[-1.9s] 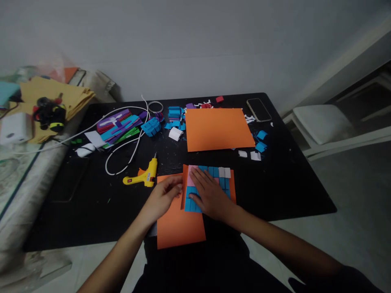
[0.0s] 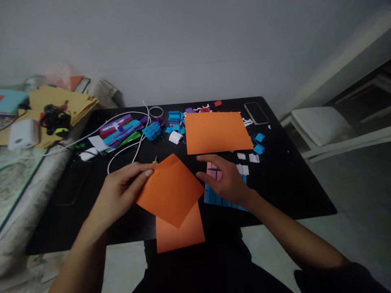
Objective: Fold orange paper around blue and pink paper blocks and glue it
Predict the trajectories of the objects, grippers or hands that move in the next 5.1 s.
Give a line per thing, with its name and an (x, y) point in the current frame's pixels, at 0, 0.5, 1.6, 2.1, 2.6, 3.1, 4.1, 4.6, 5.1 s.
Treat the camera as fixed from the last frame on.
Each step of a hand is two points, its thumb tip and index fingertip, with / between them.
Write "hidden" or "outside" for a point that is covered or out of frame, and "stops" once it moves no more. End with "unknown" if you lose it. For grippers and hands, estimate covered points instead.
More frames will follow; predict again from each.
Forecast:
orange paper sheet with folded edges: (171, 190) (176, 203) (179, 201) (186, 207) (185, 208) (182, 202) (183, 203) (184, 202) (185, 201)
blue and pink paper block: (213, 184) (220, 199) stops
left hand: (152, 172)/(158, 168) (163, 172)/(160, 171) (169, 185)/(171, 180) (178, 189)/(178, 190) (174, 181)/(174, 182) (175, 179)/(177, 182) (173, 180)/(175, 182) (178, 180)/(181, 180) (175, 177)/(178, 182)
right hand: (197, 174)/(196, 161) (189, 165)/(191, 162) (189, 181)/(186, 171) (182, 182)/(183, 182) (179, 186)/(177, 184) (181, 186)/(176, 186) (182, 185)/(178, 186) stops

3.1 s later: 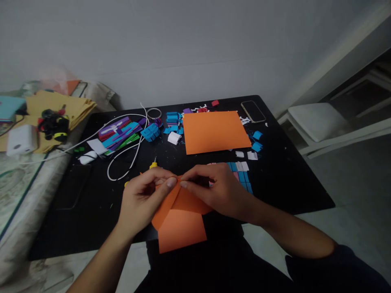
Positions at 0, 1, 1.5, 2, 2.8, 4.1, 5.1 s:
orange paper sheet with folded edges: (182, 201) (183, 202) (184, 200) (185, 200) (196, 201) (184, 205) (186, 204)
left hand: (174, 179)/(177, 181) (173, 179)/(175, 181) (178, 180)/(181, 179) (174, 177)/(177, 181) (179, 180)/(179, 185) (175, 183)/(177, 183) (165, 176)/(169, 179)
right hand: (180, 185)/(176, 185) (181, 184)/(177, 185) (182, 184)/(179, 185) (184, 182)/(180, 185) (192, 167)/(192, 172) (188, 196)/(181, 179) (204, 179)/(194, 177)

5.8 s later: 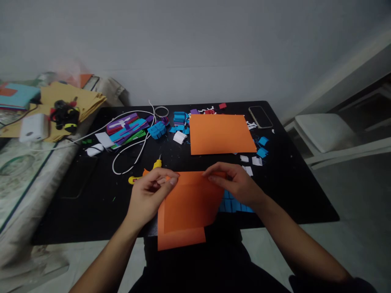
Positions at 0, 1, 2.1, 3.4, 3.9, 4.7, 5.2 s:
orange paper sheet with folded edges: (191, 203) (188, 204) (184, 203) (183, 186) (197, 199) (191, 195) (186, 199)
left hand: (176, 179)/(177, 180) (182, 181)/(181, 176) (180, 177)/(179, 183) (165, 173)/(165, 177) (187, 185)/(186, 186) (178, 174)/(178, 173) (167, 178)/(173, 178)
right hand: (207, 177)/(202, 176) (188, 186)/(200, 192) (191, 180)/(191, 188) (203, 186)/(204, 179) (195, 184)/(198, 171) (201, 176)/(204, 169) (209, 172)/(205, 171)

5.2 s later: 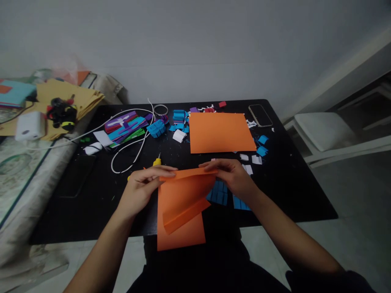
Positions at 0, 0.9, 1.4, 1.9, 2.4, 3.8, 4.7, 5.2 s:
orange paper sheet with folded edges: (185, 198) (182, 203) (184, 205) (183, 213) (183, 213) (184, 210) (181, 208) (185, 208)
left hand: (167, 177)/(172, 177) (176, 181)/(170, 168) (181, 182)/(174, 175) (187, 189)/(185, 192) (187, 189)/(183, 196) (180, 184)/(175, 191) (175, 183)/(174, 188) (176, 189)/(178, 182)
right hand: (208, 171)/(205, 170) (205, 163)/(201, 165) (186, 191)/(186, 179) (186, 192)/(185, 187) (185, 187)/(187, 184) (184, 182)/(185, 187) (193, 185)/(194, 189) (195, 184)/(190, 182)

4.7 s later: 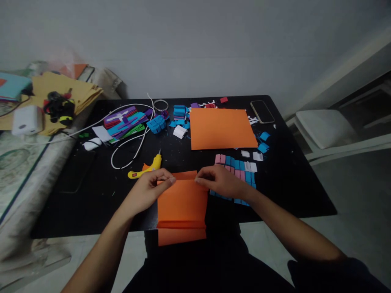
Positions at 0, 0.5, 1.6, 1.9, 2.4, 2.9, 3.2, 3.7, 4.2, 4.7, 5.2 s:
orange paper sheet with folded edges: (182, 203) (186, 204) (189, 199) (187, 200) (189, 188) stops
left hand: (176, 179)/(175, 184) (177, 185)/(179, 178) (178, 182)/(181, 181) (179, 179)/(180, 177) (180, 174)/(187, 170) (187, 174)/(192, 172) (187, 175)/(192, 172) (188, 175)/(192, 173) (187, 175)/(193, 172) (187, 174)/(192, 172) (182, 177)/(189, 172)
right hand: (194, 181)/(195, 185) (195, 180)/(190, 178) (196, 180)/(195, 175) (195, 179)/(194, 174) (199, 173)/(192, 172) (201, 172)/(194, 173) (201, 173)/(195, 174) (202, 172)/(196, 175) (200, 171)/(193, 169) (200, 169)/(202, 167) (202, 173)/(193, 170)

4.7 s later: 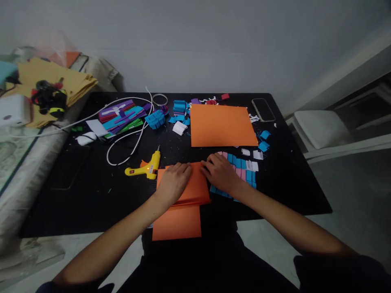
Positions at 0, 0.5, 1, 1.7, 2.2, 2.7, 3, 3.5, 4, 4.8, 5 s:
orange paper sheet with folded edges: (191, 186) (190, 186) (187, 185) (187, 186) (187, 186) (184, 184) (183, 182) (187, 190) stops
blue and pink paper block: (224, 171) (224, 171) (224, 171) (224, 171) (224, 171) (225, 179) (228, 177) hidden (195, 160) (182, 167) (183, 171)
blue, pink and white paper block: (246, 176) (246, 176) (246, 176) (246, 176) (246, 176) (246, 176) (250, 197) stops
yellow hot glue gun: (148, 168) (148, 168) (148, 168) (149, 168) (145, 161) stops
left hand: (186, 171)/(191, 169) (181, 174)/(188, 169) (166, 178)/(173, 171) (149, 176)/(149, 166) (142, 163)/(139, 156) (185, 207)/(185, 201) (183, 200)/(187, 198) (193, 182)/(183, 152) (175, 170)/(176, 160) (167, 169)/(167, 160) (168, 173)/(168, 164)
right hand: (200, 167)/(201, 164) (202, 171)/(192, 168) (201, 171)/(193, 168) (209, 167)/(203, 161) (229, 169)/(233, 149) (223, 174)/(221, 153) (223, 170)/(226, 163) (220, 158)/(219, 146) (197, 155)/(192, 150) (194, 161)/(190, 151) (197, 165)/(191, 157)

